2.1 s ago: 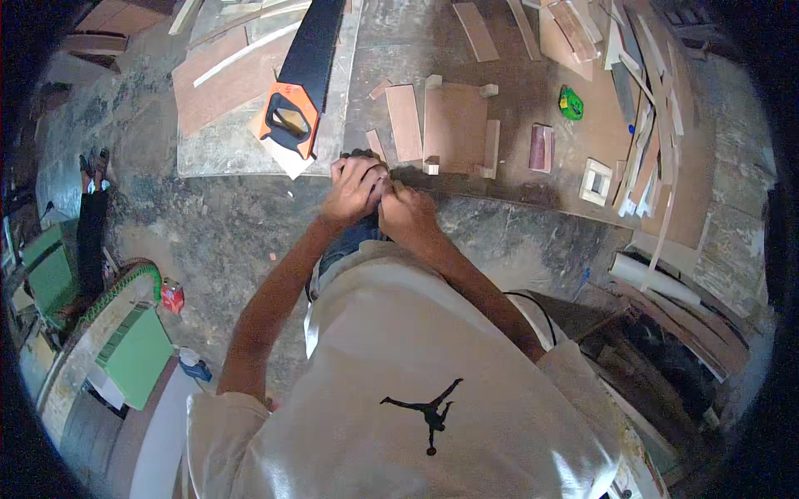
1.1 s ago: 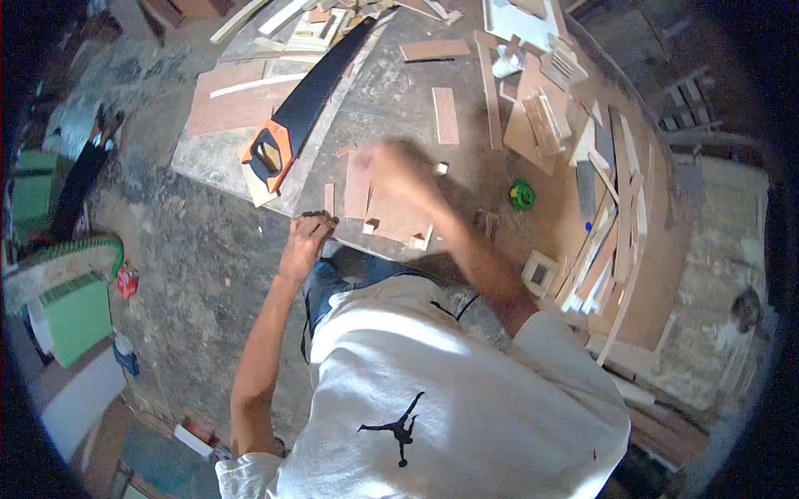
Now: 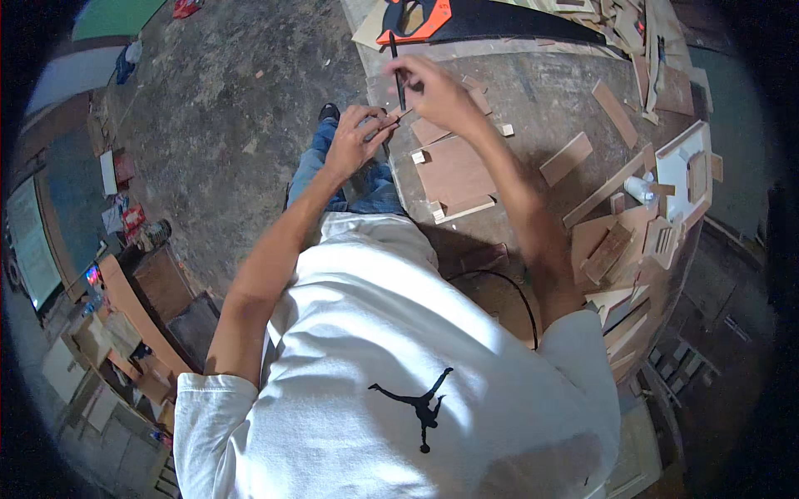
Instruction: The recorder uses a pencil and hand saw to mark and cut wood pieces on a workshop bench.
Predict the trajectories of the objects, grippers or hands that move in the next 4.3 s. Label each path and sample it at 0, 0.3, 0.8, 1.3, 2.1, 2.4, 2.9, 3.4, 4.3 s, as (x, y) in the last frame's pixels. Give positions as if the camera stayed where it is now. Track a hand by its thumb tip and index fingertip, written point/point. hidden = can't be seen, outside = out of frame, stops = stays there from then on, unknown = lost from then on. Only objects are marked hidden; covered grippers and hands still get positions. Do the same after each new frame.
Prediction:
black pen: (397, 71) (407, 99) (412, 99) (415, 98) (415, 100) (420, 96) (429, 100) (425, 113) (425, 114)
small reddish plywood strip: (393, 117) (401, 112) (405, 111) (406, 109) (408, 110) (408, 108) (404, 108) stops
tiny thin wood sliver: (395, 120) (390, 122) hidden hidden hidden hidden (386, 104) stops
left hand: (391, 134)/(396, 118) (395, 128)/(396, 116) (397, 124)/(392, 104) (398, 122)/(392, 105) (398, 123)/(390, 106) (397, 124)/(392, 107) (392, 124)/(386, 109) stops
right hand: (406, 82)/(388, 71) (414, 110)/(400, 99) (420, 110)/(407, 101) (422, 111)/(410, 102) (423, 113)/(411, 102) (421, 106)/(414, 97) (415, 98)/(418, 95) (405, 108)/(415, 108) (405, 106)/(414, 108)

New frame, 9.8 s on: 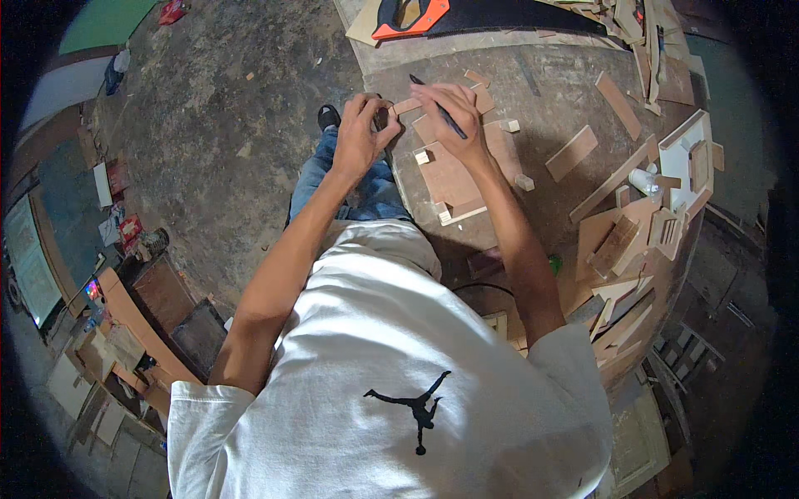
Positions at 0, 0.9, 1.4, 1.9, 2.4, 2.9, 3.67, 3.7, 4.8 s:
black pen: (438, 107) (431, 119) (431, 118) (432, 120) (433, 119) (432, 119) (433, 116) (432, 115) (424, 116)
right hand: (421, 105)/(417, 91) (406, 103)/(420, 110) (409, 103)/(420, 109) (408, 104)/(417, 108) (408, 104)/(417, 107) (407, 103)/(414, 106) (413, 104)/(412, 99) stops

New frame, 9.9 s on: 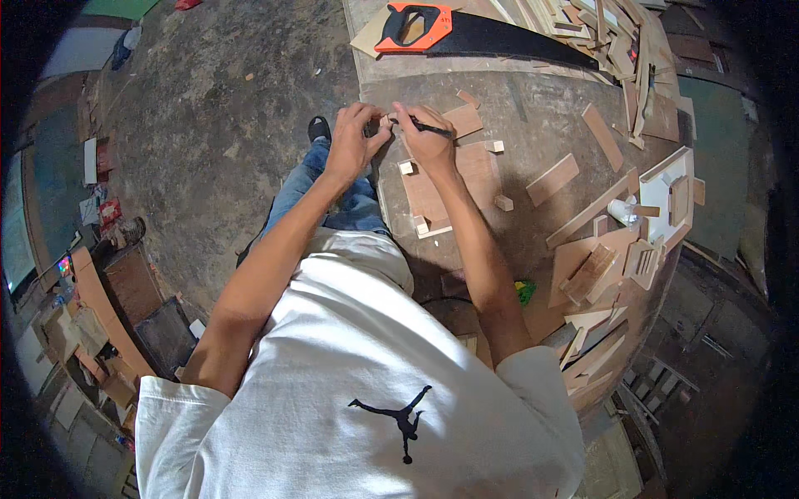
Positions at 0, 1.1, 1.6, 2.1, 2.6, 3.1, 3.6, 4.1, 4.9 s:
black pen: (423, 127) (437, 113) (555, 117) (566, 132) (572, 151) stops
small reddish plywood strip: (393, 119) (393, 119) (393, 119) (393, 119) (393, 119) (393, 119) (393, 119) (393, 119) (390, 102)
tiny thin wood sliver: (385, 121) (387, 120) (353, 108) (505, 96) (546, 119) hidden hidden hidden hidden
left hand: (386, 129)/(382, 114) (388, 128)/(383, 114) (354, 106)/(347, 105) (503, 100)/(498, 85) (539, 123)/(545, 123) (525, 80)/(542, 81) (470, 105)/(488, 108) (559, 83)/(573, 88) (479, 50)/(496, 61)
right hand: (399, 114)/(402, 113) (410, 94)/(417, 107) (549, 117)/(553, 127) (567, 145)/(573, 146) (444, 144)/(451, 142) (365, 94)/(384, 101) (383, 126)/(395, 135) (357, 33)/(389, 34) (409, 9)/(433, 13)

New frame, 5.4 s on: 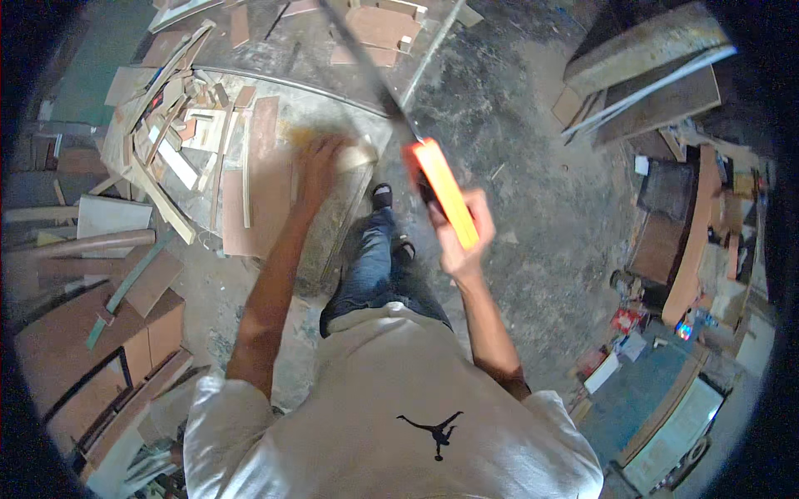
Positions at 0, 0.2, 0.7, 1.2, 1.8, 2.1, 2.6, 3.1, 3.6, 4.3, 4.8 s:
orange-handled hand saw: (397, 115) (473, 182) (427, 207) (398, 201) (400, 198) (408, 207) (405, 220) (363, 214) (362, 216) (365, 213) (374, 190)
small reddish plywood strip: (377, 123) (376, 128) (390, 126) (392, 125) (392, 125) (392, 125) (395, 124) stops
pale rectangular wood block: (353, 157) (353, 157) (353, 157) (359, 156) (370, 140) (362, 156) stops
left hand: (336, 150)/(343, 141) (368, 132)/(377, 126) (377, 134)/(390, 128) (370, 168)/(369, 135) (387, 139)/(367, 113) (362, 126)/(366, 114) (395, 137)/(404, 123) (399, 130)/(400, 122) stops
right hand: (435, 213)/(442, 205) (477, 276)/(485, 268) (417, 293)/(421, 293) (378, 272)/(383, 271) (375, 273)/(382, 272) (376, 279)/(384, 279) (366, 272)/(385, 270) (329, 291)/(356, 269) (329, 288)/(352, 271) (332, 289)/(354, 269) (333, 264)/(367, 239)

